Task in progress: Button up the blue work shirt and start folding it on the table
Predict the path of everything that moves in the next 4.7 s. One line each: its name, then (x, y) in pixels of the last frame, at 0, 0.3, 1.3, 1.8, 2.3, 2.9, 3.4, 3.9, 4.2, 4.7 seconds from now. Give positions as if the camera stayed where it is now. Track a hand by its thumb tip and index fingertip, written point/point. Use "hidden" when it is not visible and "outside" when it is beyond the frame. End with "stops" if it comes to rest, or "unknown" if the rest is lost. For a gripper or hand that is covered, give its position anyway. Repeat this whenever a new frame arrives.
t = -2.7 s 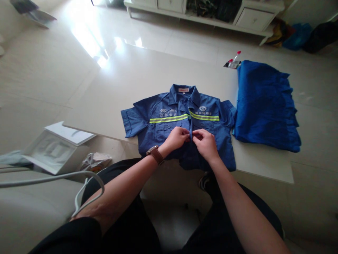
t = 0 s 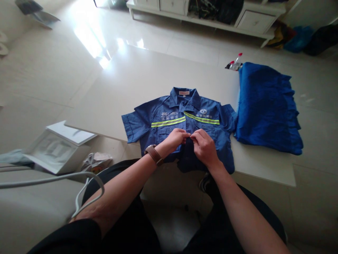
left hand: (191, 136)/(186, 137) (191, 136)/(186, 137) (196, 153)/(193, 156) (188, 140)/(190, 134) (189, 134)/(190, 135) (192, 133)/(190, 132) (193, 134)/(189, 134) (191, 130)/(188, 132) (196, 133)/(190, 134) (197, 132)/(188, 135)
right hand: (193, 137)/(189, 141) (193, 138)/(188, 141) (197, 135)/(198, 129) (197, 136)/(197, 132) (198, 136)/(197, 132) (192, 135)/(192, 131) (193, 133)/(189, 134) (193, 134)/(190, 134) (193, 133)/(191, 135) (196, 133)/(192, 137)

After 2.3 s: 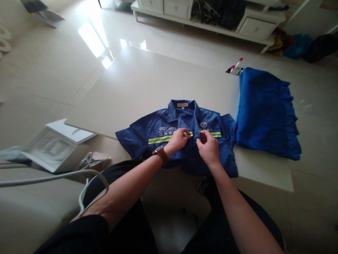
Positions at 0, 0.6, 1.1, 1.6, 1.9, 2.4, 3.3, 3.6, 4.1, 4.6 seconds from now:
blue work shirt with yellow reflective stripe: (188, 147) (186, 148) (186, 148) (186, 148) (186, 148) (186, 148) (183, 150) (183, 150) (184, 150) (179, 148)
left hand: (189, 136)/(190, 137) (192, 136)/(190, 135) (193, 137)/(189, 136) (191, 132)/(189, 134) (196, 136)/(190, 136) (197, 135)/(188, 137) (194, 139)/(185, 141) (191, 135)/(186, 138) (191, 135)/(188, 138) (168, 134)/(162, 124)
right hand: (198, 138)/(197, 134) (192, 138)/(192, 134) (193, 136)/(189, 136) (193, 136)/(190, 137) (194, 136)/(191, 137) (196, 136)/(192, 139) (194, 140)/(189, 141) (193, 139)/(189, 139) (190, 139)/(190, 138) (188, 135)/(187, 131)

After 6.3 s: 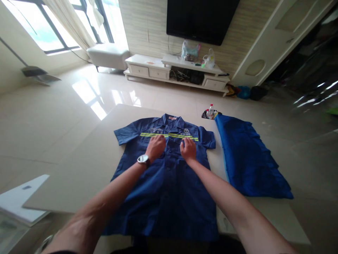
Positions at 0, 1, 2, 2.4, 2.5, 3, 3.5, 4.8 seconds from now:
left hand: (165, 143)/(167, 140) (172, 163)/(173, 154) (169, 157)/(172, 155) (178, 199)/(178, 182) (177, 215)/(178, 193) (166, 227)/(172, 205) (160, 182)/(165, 168) (160, 180)/(159, 166)
right hand: (182, 144)/(182, 142) (212, 200)/(206, 187) (214, 202)/(208, 189) (214, 205)/(208, 191) (211, 215)/(206, 200) (224, 215)/(224, 210) (216, 162)/(219, 166) (197, 171)/(196, 160)

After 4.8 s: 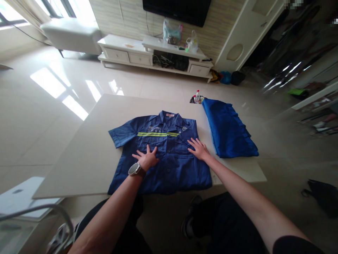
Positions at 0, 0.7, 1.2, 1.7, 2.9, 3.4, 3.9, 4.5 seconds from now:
blue work shirt with yellow reflective stripe: (164, 152) (175, 151) (176, 152) stops
right hand: (189, 147)/(188, 140) (192, 127)/(193, 123) (130, 132)/(123, 129) (126, 130)/(121, 130) (154, 126)/(154, 121) (148, 120)/(146, 118) (148, 119)/(146, 117) (145, 123)/(145, 117)

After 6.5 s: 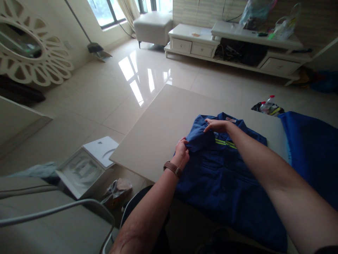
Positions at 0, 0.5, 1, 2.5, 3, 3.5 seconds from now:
blue work shirt with yellow reflective stripe: (224, 167) (223, 168) (220, 165) (214, 167) (238, 208) outside
right hand: (203, 131)/(202, 123) (202, 126)/(201, 118) (192, 126)/(189, 118) (242, 234)/(240, 227) outside outside

